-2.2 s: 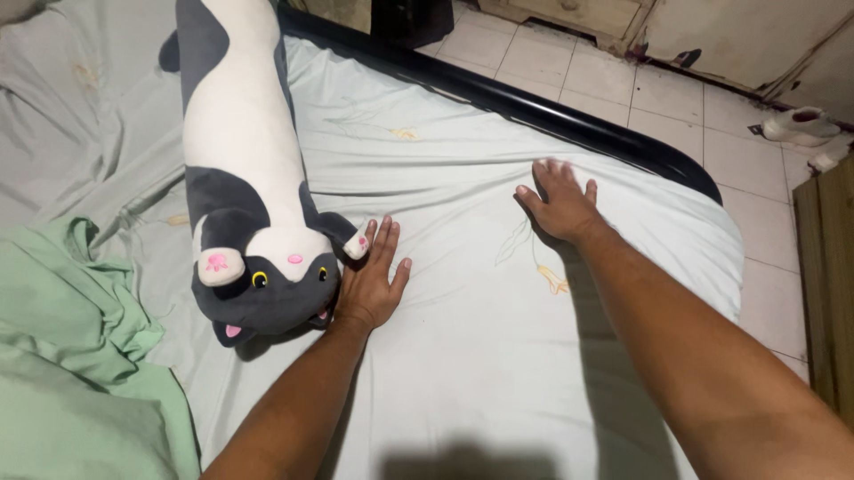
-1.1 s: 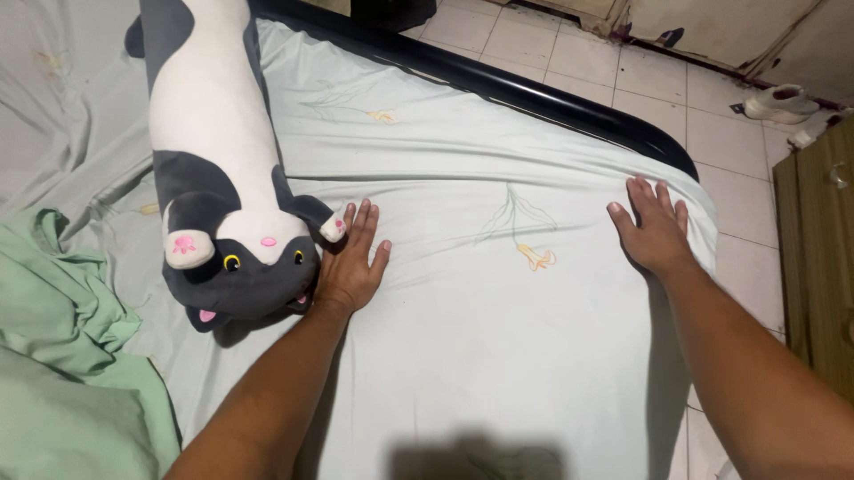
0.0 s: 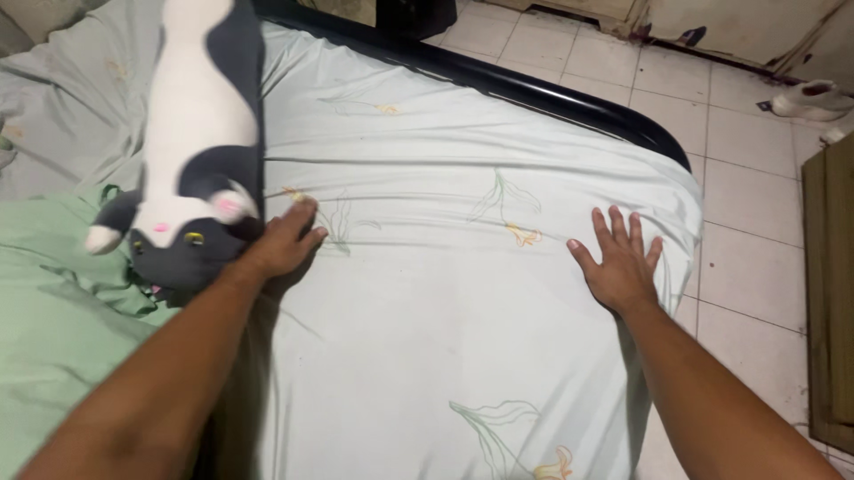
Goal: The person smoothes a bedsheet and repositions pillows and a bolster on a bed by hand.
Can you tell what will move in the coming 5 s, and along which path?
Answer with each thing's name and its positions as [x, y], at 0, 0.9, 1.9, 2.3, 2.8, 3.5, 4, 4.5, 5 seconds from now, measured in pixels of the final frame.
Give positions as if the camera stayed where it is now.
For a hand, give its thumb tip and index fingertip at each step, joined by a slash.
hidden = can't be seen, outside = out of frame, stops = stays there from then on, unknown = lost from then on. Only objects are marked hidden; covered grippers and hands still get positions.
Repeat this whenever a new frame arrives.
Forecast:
grey and white cat plush bolster: [200, 127] [178, 93] [180, 148] stops
left hand: [326, 231]/[315, 197] [163, 110]/[146, 91] [353, 214]/[333, 223] [394, 212]/[379, 184] stops
right hand: [569, 245]/[597, 211] [572, 241]/[598, 208] [576, 229]/[600, 193] [557, 195]/[571, 168] [545, 167]/[562, 135] [625, 174]/[643, 145] [629, 186]/[658, 160] [614, 183]/[641, 153] [641, 180]/[676, 156]

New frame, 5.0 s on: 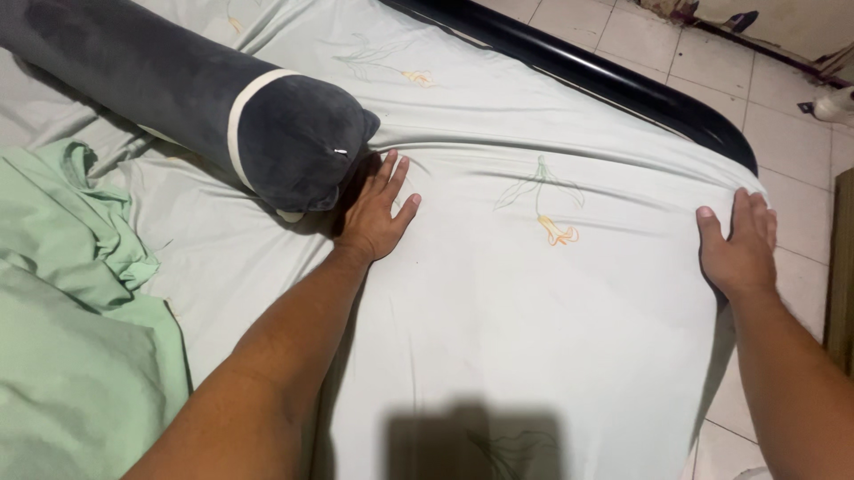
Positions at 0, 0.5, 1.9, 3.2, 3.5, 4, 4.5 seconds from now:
left hand: [418, 198]/[405, 155] [417, 194]/[404, 154] [436, 203]/[431, 166] [432, 207]/[424, 161] [434, 136]/[429, 111] [450, 126]/[432, 97] [446, 220]/[438, 182]
right hand: [703, 212]/[745, 191] [600, 239]/[634, 204] [598, 243]/[628, 208] [604, 195]/[636, 168] [619, 216]/[646, 187] [617, 220]/[645, 191] [626, 221]/[656, 192]

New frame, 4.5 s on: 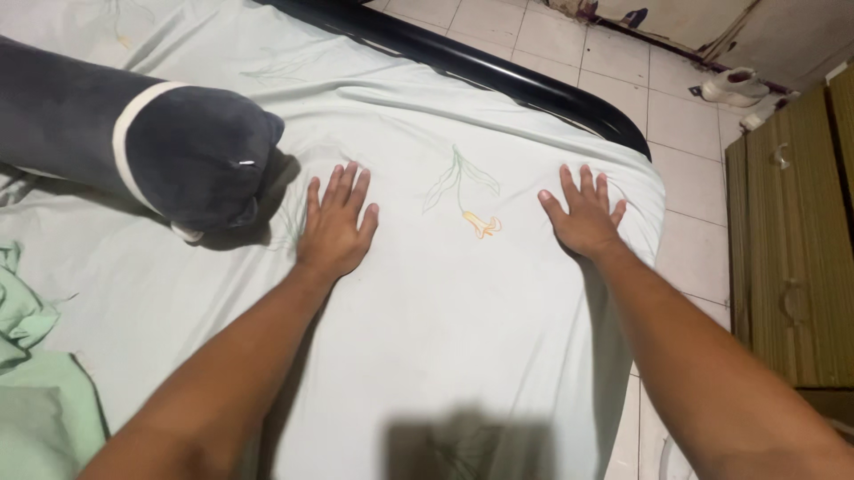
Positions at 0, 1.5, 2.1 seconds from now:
right hand: [540, 197]/[564, 169] [602, 227]/[641, 201] [580, 237]/[613, 210]

